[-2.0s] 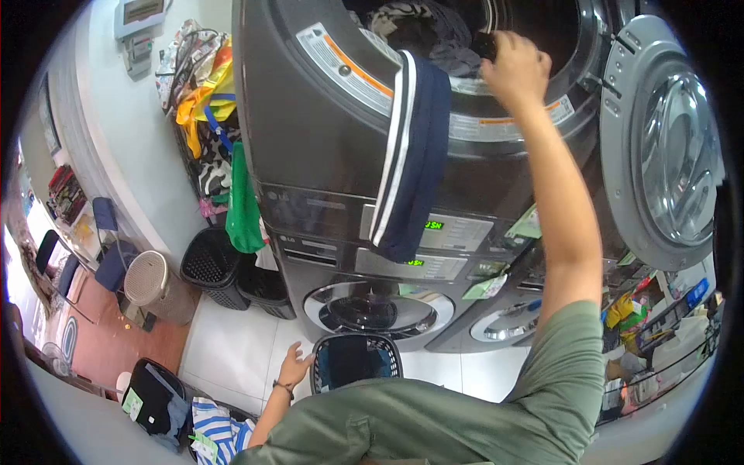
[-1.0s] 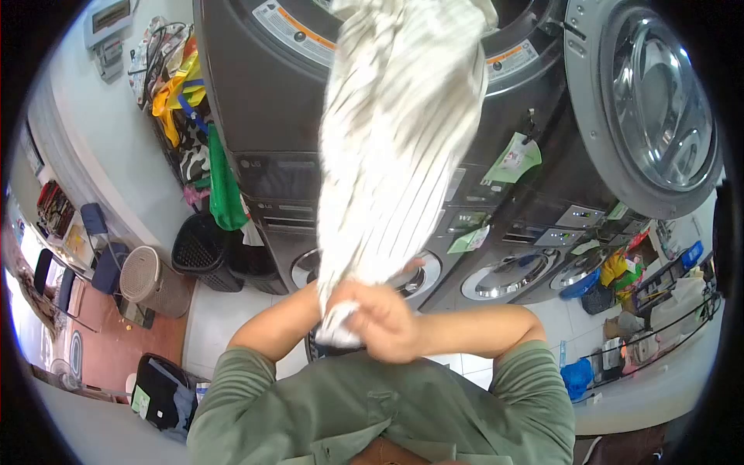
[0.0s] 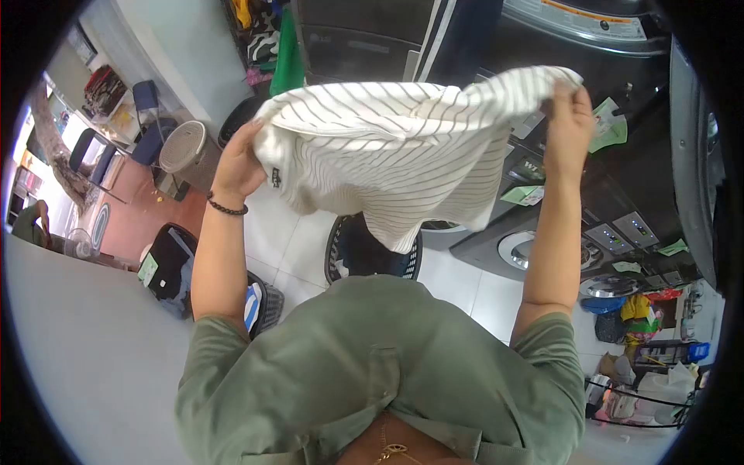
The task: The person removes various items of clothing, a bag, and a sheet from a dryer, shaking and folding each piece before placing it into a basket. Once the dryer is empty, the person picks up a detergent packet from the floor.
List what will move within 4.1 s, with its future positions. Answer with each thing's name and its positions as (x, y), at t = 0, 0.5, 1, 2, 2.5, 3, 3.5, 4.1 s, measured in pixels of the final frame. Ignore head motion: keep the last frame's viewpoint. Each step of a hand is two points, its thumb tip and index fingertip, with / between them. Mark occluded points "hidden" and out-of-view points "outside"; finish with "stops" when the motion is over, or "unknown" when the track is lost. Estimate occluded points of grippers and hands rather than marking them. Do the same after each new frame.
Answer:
white pinstriped shirt: (401, 145) (396, 194) (381, 178) (361, 175) (354, 208) (386, 239) (376, 246) (376, 246)
navy garment with white stripes: (459, 41) (459, 41) (459, 41) (459, 41) (459, 41) (459, 41) (459, 41) (464, 9)
left hand: (276, 123)/(292, 118) (375, 200)/(372, 160) (257, 135)/(270, 115) (351, 112)/(350, 104) (294, 193)/(331, 188) (362, 218)/(363, 218) (346, 247)/(341, 252) (316, 262)/(312, 258)
right hand: (559, 83)/(551, 79) (434, 125)/(422, 112) (510, 155)/(512, 145) (384, 208)/(383, 189) (398, 197)/(395, 197) (420, 224)/(424, 226) (424, 219)/(434, 201) outside

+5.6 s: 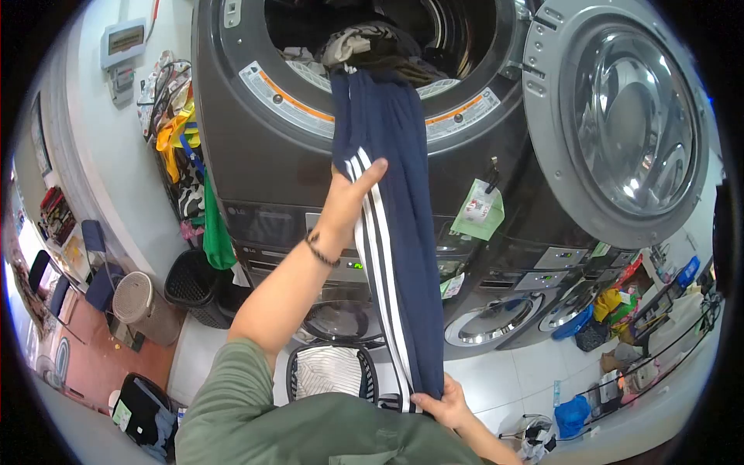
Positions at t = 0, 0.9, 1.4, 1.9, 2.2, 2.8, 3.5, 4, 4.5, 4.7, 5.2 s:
navy garment with white stripes: (393, 221) (307, 319) (282, 375) (269, 373) (288, 352) (281, 336) (281, 337) (307, 361) (309, 397) (313, 386) (340, 339)
left hand: (378, 162)/(359, 148) (289, 418)/(285, 399) (220, 386)/(222, 372) (214, 346)/(212, 328) (214, 331)/(210, 314) (237, 262)/(245, 262) (252, 336)/(242, 309) (251, 278)/(255, 267) (320, 403)/(329, 390) (269, 358)/(302, 368) (306, 316)/(303, 308)
right hand: (413, 395)/(416, 373) (333, 305)/(319, 276) (316, 365)/(307, 361) (314, 362)/(312, 342) (336, 300)/(337, 288) (309, 271)/(307, 259) (281, 290)/(278, 273) (294, 345)/(282, 294) (335, 415)/(316, 389) (344, 390)/(337, 370) (331, 372)/(331, 339)

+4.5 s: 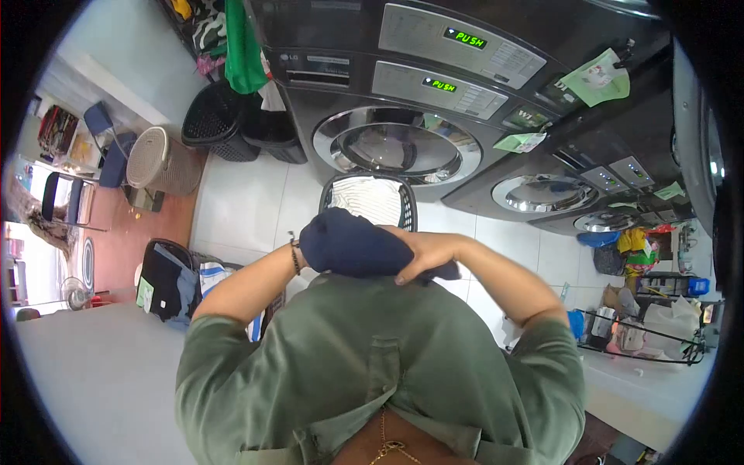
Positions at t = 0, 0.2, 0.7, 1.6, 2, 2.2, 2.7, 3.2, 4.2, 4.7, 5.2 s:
navy garment with white stripes: (360, 246) (364, 231) (409, 172) (364, 196) stops
cream tote bag with black lettering: hidden hidden hidden hidden hidden hidden (449, 140) (393, 116) (375, 154) (369, 171) (363, 204)
left hand: (375, 257)/(385, 238) (311, 193)/(353, 207) (364, 138)/(358, 128) (289, 216)/(286, 214) (289, 223)/(285, 219) (303, 177)/(299, 163) (429, 104)/(439, 73) (411, 53)/(421, 44) (283, 124)/(291, 114) (253, 149)/(259, 138) (250, 167)/(250, 144)
right hand: (398, 278)/(372, 238) (403, 239)/(396, 211) (393, 215)/(402, 171) unknown

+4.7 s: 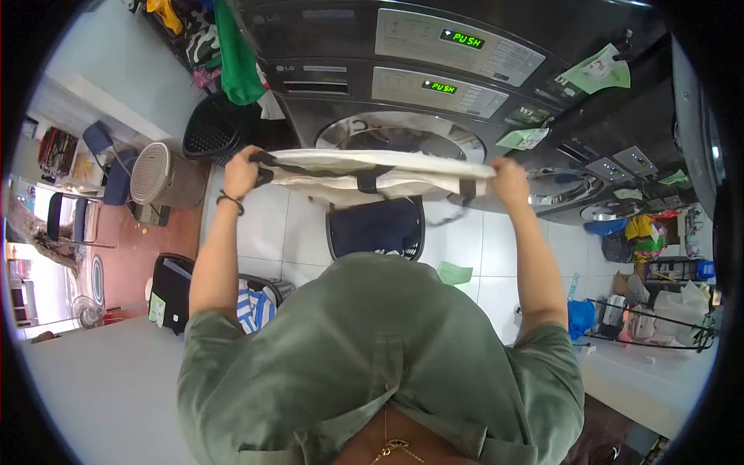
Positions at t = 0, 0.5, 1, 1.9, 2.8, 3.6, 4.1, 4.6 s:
cream tote bag with black lettering: (374, 178) (370, 211) (365, 227) (376, 256) (372, 177) (287, 146) (327, 182) (375, 244)
left hand: (256, 163)/(261, 152) (254, 181)/(253, 158) (305, 213)/(305, 211) (297, 287)/(295, 279) (382, 195)/(375, 172) (313, 186)/(340, 172) (256, 176)/(258, 160) (330, 250)/(329, 243)
right hand: (497, 174)/(493, 165) (495, 186)/(486, 172) (421, 259)/(420, 252) (458, 273)/(454, 268) (374, 231)/(369, 195) (358, 200)/(339, 144) (379, 142)/(373, 117) (415, 227)/(408, 218)

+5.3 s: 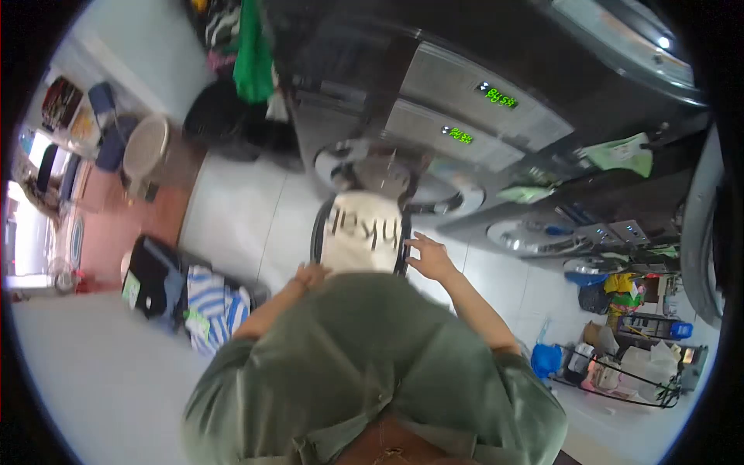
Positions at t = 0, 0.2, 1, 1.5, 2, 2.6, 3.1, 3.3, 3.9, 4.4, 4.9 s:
olive green garment: hidden hidden hidden (522, 189) (489, 293) (396, 290) (379, 245) (401, 272) (391, 279) (423, 338) (397, 297)
left hand: (327, 280)/(331, 271) (322, 272)/(326, 263) (290, 261)/(288, 246) (442, 221)/(467, 170) (334, 110)/(359, 95) (347, 150)/(363, 136) (242, 176)/(254, 160) (231, 227)/(231, 221) (287, 213)/(296, 202) (187, 243)/(145, 225) (413, 194)/(385, 153)
right hand: (409, 260)/(407, 241) (502, 117)/(499, 96) unknown

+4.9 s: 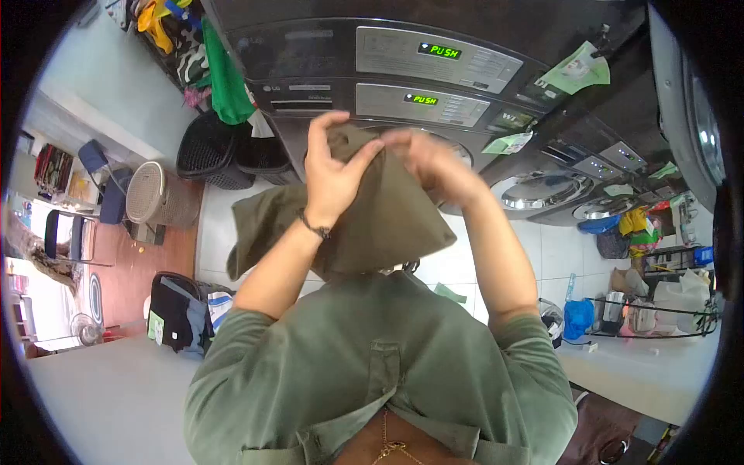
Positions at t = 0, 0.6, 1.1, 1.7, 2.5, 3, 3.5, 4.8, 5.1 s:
olive green garment: (366, 209) (367, 191) (384, 232) stops
black garment: hidden hidden hidden outside (421, 156) (368, 157) (381, 193) (366, 220) (397, 205)
left hand: (378, 144)/(345, 115) (343, 255)/(340, 234) (340, 250)/(334, 238) (369, 115)/(321, 56) (426, 129)/(429, 101) (238, 124)/(236, 112) (281, 196)/(292, 187) (364, 206)/(374, 195) (372, 174)/(378, 159)
right hand: (405, 153)/(389, 146) (405, 234)/(389, 219) unknown

